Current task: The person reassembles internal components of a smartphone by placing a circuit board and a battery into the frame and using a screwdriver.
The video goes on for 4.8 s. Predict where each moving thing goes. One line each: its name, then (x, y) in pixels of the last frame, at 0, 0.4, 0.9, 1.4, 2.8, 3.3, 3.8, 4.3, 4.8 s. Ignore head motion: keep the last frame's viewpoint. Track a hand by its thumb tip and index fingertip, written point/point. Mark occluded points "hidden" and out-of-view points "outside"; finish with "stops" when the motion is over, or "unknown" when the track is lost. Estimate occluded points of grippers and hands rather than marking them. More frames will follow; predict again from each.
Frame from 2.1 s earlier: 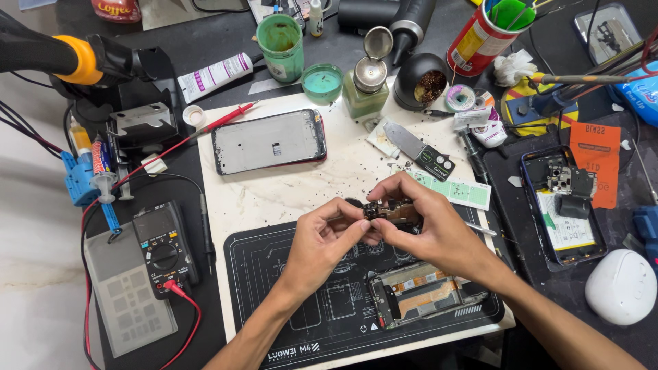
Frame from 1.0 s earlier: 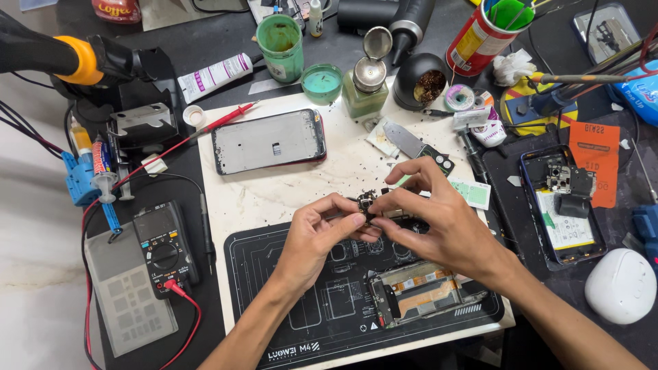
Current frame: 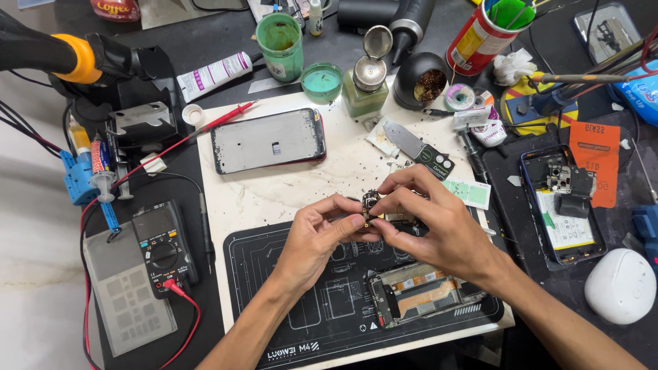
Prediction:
small circuit board: (387, 209) (386, 206) (392, 213) (378, 201) (551, 202) (436, 193) (383, 198) stops
open phone chassis with ribbon cables: (427, 292) (427, 292) (427, 292) (427, 292) (483, 299) (387, 239) (375, 244) stops
left hand: (358, 220)/(366, 212) (356, 219)/(366, 213) (357, 218)/(363, 214) (348, 209)/(353, 207) (452, 292)/(445, 271) (367, 229)/(365, 209) (363, 234)/(363, 212) stops
right hand: (381, 227)/(381, 213) (381, 230)/(380, 215) (380, 231)/(375, 209) (386, 217)/(379, 186) (585, 211)/(583, 189) (474, 197)/(469, 182) (417, 198)/(411, 185) (413, 204)/(407, 192) (409, 197)/(407, 189)

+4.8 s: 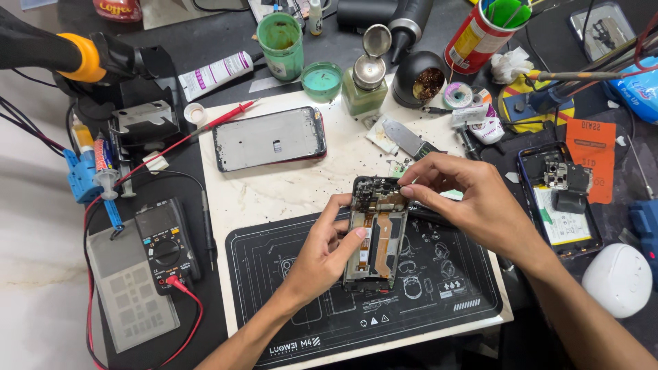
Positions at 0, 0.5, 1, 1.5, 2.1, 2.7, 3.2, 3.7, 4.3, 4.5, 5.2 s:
small circuit board: (379, 196) (381, 197) (377, 203) (371, 212) (368, 209) (367, 206) (363, 206) (357, 210) (355, 213) (358, 203) (379, 186)
open phone chassis with ribbon cables: (375, 235) (377, 236) (376, 241) (370, 251) (369, 248) (367, 244) (362, 243) (355, 248) (354, 249) (361, 239) (387, 226)
left hand: (363, 231)/(366, 204) (363, 232)/(366, 205) (353, 217)/(364, 212) (349, 214)/(364, 202) (344, 213)/(364, 205) (360, 224)/(370, 205) (357, 223)/(367, 210) (363, 233)/(369, 222) (361, 234)/(366, 224) (362, 231)/(366, 221) (381, 229)/(387, 210)
right hand: (408, 191)/(405, 183) (409, 192)/(405, 183) (403, 198)/(405, 191) (393, 210)/(403, 189) (385, 213)/(392, 215) (384, 212)/(390, 216) (380, 212)/(383, 216) (374, 218)/(376, 219) (372, 218)/(374, 219) (381, 209)/(382, 211) (505, 164)/(514, 136)

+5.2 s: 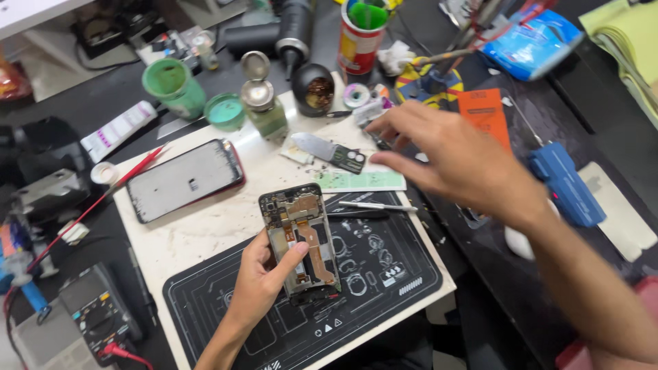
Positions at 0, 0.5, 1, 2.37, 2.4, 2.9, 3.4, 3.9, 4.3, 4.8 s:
small circuit board: (292, 207) (370, 181) (383, 193) (384, 193) (384, 192) (385, 192) (380, 186) (359, 170) (363, 170) (377, 179)
open phone chassis with ribbon cables: (300, 245) (372, 224) (385, 230) (386, 230) (386, 230) (386, 230) (384, 225) (373, 207) (375, 207) (388, 215)
silver phone battery with yellow edge: (461, 184) (461, 184) (461, 184) (461, 184) (461, 184) (461, 184) (461, 184) (455, 177) (449, 175) (396, 225)
purple phone rim frame: (456, 170) (456, 170) (456, 170) (455, 168) (455, 168) (483, 147) (479, 133) stops
black and silver board cover plate: (459, 150) (459, 150) (459, 150) (459, 150) (459, 150) (478, 134) (486, 113) stops
left hand: (302, 247)/(307, 226) (374, 224)/(379, 205) (386, 232)/(391, 212) (388, 234)/(391, 209) (388, 234)/(391, 210) (389, 236)/(391, 208) (385, 236)/(388, 205) (376, 229)/(372, 191) (377, 230)/(373, 190) (382, 242)/(382, 197)
right hand: (377, 161)/(380, 134) (481, 188)/(488, 178) (478, 179)/(480, 177) (452, 215)/(480, 152) (454, 215)/(481, 153) (493, 184)/(507, 134) (452, 202)/(478, 165) (442, 204)/(468, 157) (466, 186)/(454, 174) (417, 234)/(414, 214)

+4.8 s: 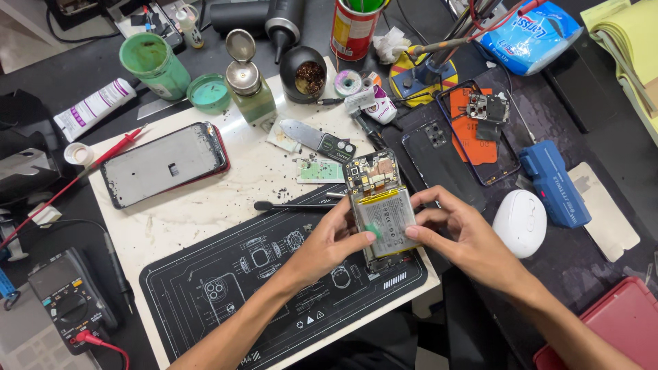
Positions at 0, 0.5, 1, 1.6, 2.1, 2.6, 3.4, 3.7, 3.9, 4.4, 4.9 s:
small circuit board: (371, 173) (374, 178) (374, 177) (401, 158) (393, 158) (366, 181) (365, 181) (361, 179) (359, 177) (359, 177) (342, 171)
open phone chassis with ribbon cables: (380, 211) (382, 213) (384, 212) (407, 198) (401, 198) (377, 216) (373, 220) (372, 217) (372, 215) (367, 216) (361, 205)
silver phone battery with yellow edge: (388, 222) (385, 224) (389, 225) (410, 210) (404, 210) (380, 228) (376, 233) (376, 230) (376, 228) (369, 229) (370, 216)
purple phone rim frame: (478, 133) (478, 133) (478, 133) (478, 133) (478, 133) (478, 133) (476, 134) (474, 132) (471, 128) (485, 129) (391, 200)
black and silver board cover plate: (487, 111) (487, 111) (487, 111) (487, 111) (487, 111) (487, 111) (487, 111) (487, 113) (471, 119) (431, 166) (431, 166)
left hand: (373, 238)/(375, 192) (373, 236)/(378, 196) (375, 241)/(381, 199) (366, 221)/(359, 213) (359, 212)/(363, 228) (374, 229)/(377, 204) (368, 226)/(376, 207) (365, 223)/(372, 201) (364, 222)/(369, 200) (359, 216)/(364, 188) (355, 220)/(348, 177)
right hand: (409, 233)/(407, 211) (403, 239)/(411, 208) (404, 235)/(394, 213) (426, 215)/(419, 200) (422, 213)/(412, 196) (400, 237)/(391, 220) (461, 173)/(500, 128) (467, 175)/(500, 129) (482, 168)/(498, 134) (545, 134)/(485, 143) (448, 233)/(418, 251)

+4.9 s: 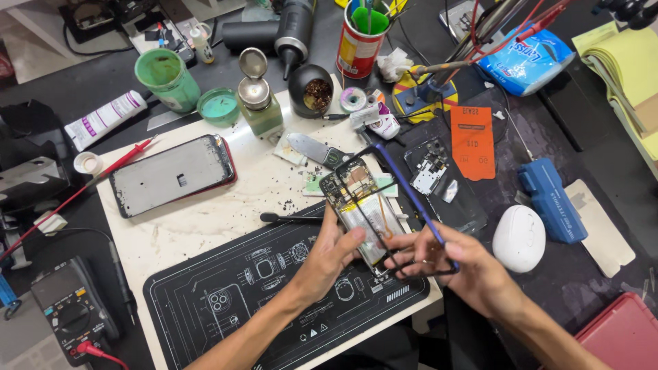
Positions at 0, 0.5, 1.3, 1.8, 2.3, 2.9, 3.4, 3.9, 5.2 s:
small circuit board: (347, 182) (355, 187) (346, 189) (251, 198) (247, 198) (241, 200) (245, 201) (245, 202) (250, 204)
open phone chassis with ribbon cables: (365, 216) (369, 218) (367, 227) (278, 235) (267, 223) (262, 227) (265, 228) (264, 230) (269, 230)
silver phone battery with yellow edge: (373, 226) (378, 229) (373, 231) (282, 244) (273, 216) (262, 220) (267, 219) (266, 220) (272, 221)
purple phone rim frame: (396, 211) (373, 227) (350, 249) (256, 278) (251, 271) (244, 272) (248, 272) (246, 273) (251, 275)
left hand: (360, 230)/(352, 188) (375, 252)/(362, 190) (362, 265)/(352, 190) (258, 295)/(276, 208) (258, 293)/(270, 222) (253, 299)/(266, 221) (258, 298)/(270, 229) (257, 302)/(266, 222) (261, 308)/(269, 224)
right hand: (451, 244)/(420, 261) (400, 286)/(381, 278) (375, 292)/(370, 274) (281, 262)/(275, 238) (249, 274)/(243, 238) (254, 255)/(249, 234) (256, 252)/(254, 235) (249, 262)/(247, 236) (248, 259)/(235, 239)

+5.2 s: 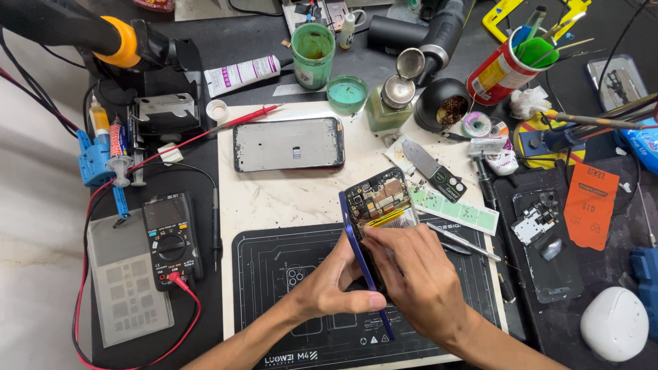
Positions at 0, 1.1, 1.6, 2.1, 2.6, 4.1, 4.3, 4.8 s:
small circuit board: (376, 195) (377, 194) (378, 196) (376, 195) (379, 197) (383, 197) (394, 205) (401, 205)
open phone chassis with ribbon cables: (389, 226) (390, 227) (391, 229) (387, 227) (388, 227) (392, 237) (397, 245) (401, 244)
silver phone battery with yellow edge: (394, 219) (397, 220) (397, 223) (396, 221) (396, 219) (395, 252) (399, 261) (401, 258)
left hand: (375, 302)/(379, 219) (374, 298)/(379, 220) (378, 297)/(378, 215) (369, 274)/(377, 216) (367, 283)/(379, 222) (364, 276)/(383, 211) (372, 288)/(390, 220) (370, 285)/(385, 214)
right hand: (370, 249)/(371, 227) (379, 260)/(372, 217) (383, 265)/(374, 219) (371, 260)/(373, 217) (372, 253)/(371, 217) (396, 213)/(396, 171) (384, 225)/(385, 199) (387, 219)/(392, 191)

